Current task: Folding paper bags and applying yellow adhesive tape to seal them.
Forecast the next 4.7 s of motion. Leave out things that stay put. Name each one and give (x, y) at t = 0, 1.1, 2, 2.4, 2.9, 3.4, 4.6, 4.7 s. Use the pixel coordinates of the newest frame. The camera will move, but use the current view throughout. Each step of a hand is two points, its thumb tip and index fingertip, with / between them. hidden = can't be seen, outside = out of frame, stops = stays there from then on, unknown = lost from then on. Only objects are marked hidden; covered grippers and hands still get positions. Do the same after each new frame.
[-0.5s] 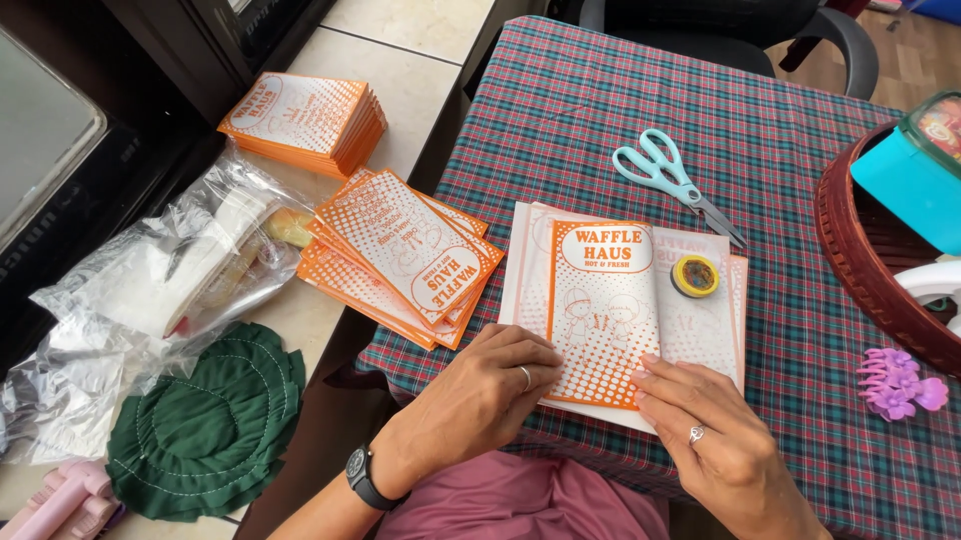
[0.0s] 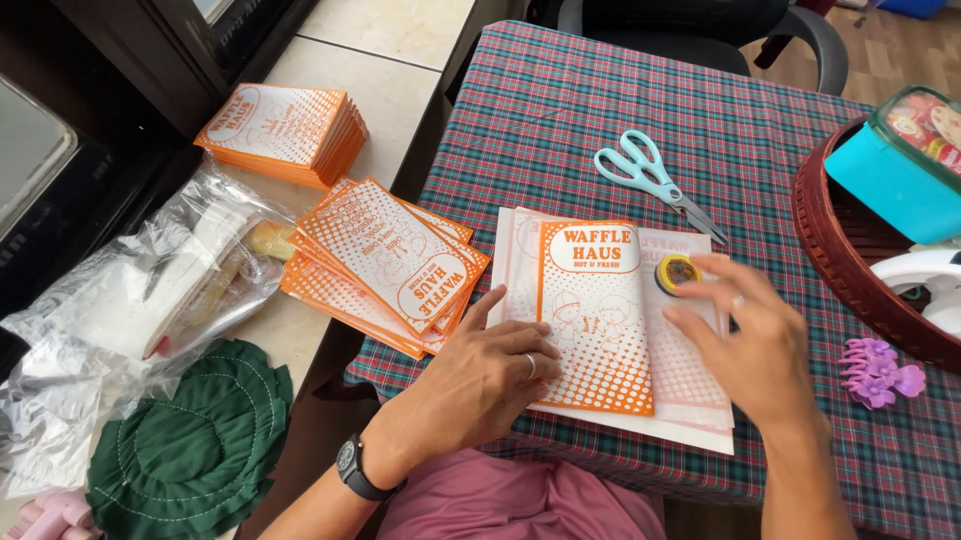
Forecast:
yellow tape roll: (677, 273) (716, 388) (617, 359) (707, 391) (648, 290) (633, 391) (767, 378) (778, 377)
folded orange and white Waffle Haus paper bag: (593, 318) (589, 311) (587, 315) (593, 320) (596, 321) (589, 321) (391, 246) (391, 246)
left hand: (547, 386)/(556, 380) (559, 404)/(605, 398) (535, 393)/(589, 373) (524, 398)/(567, 387) (535, 406)/(572, 406) (555, 411)/(561, 387) (399, 293)/(378, 251) (480, 373)/(465, 312)
right hand: (669, 317)/(677, 297) (682, 398)/(699, 382) (598, 370)/(611, 355) (676, 404)/(689, 389) (624, 311)/(637, 293) (626, 406)/(629, 388) (728, 411)/(745, 368) (688, 433)/(703, 376)

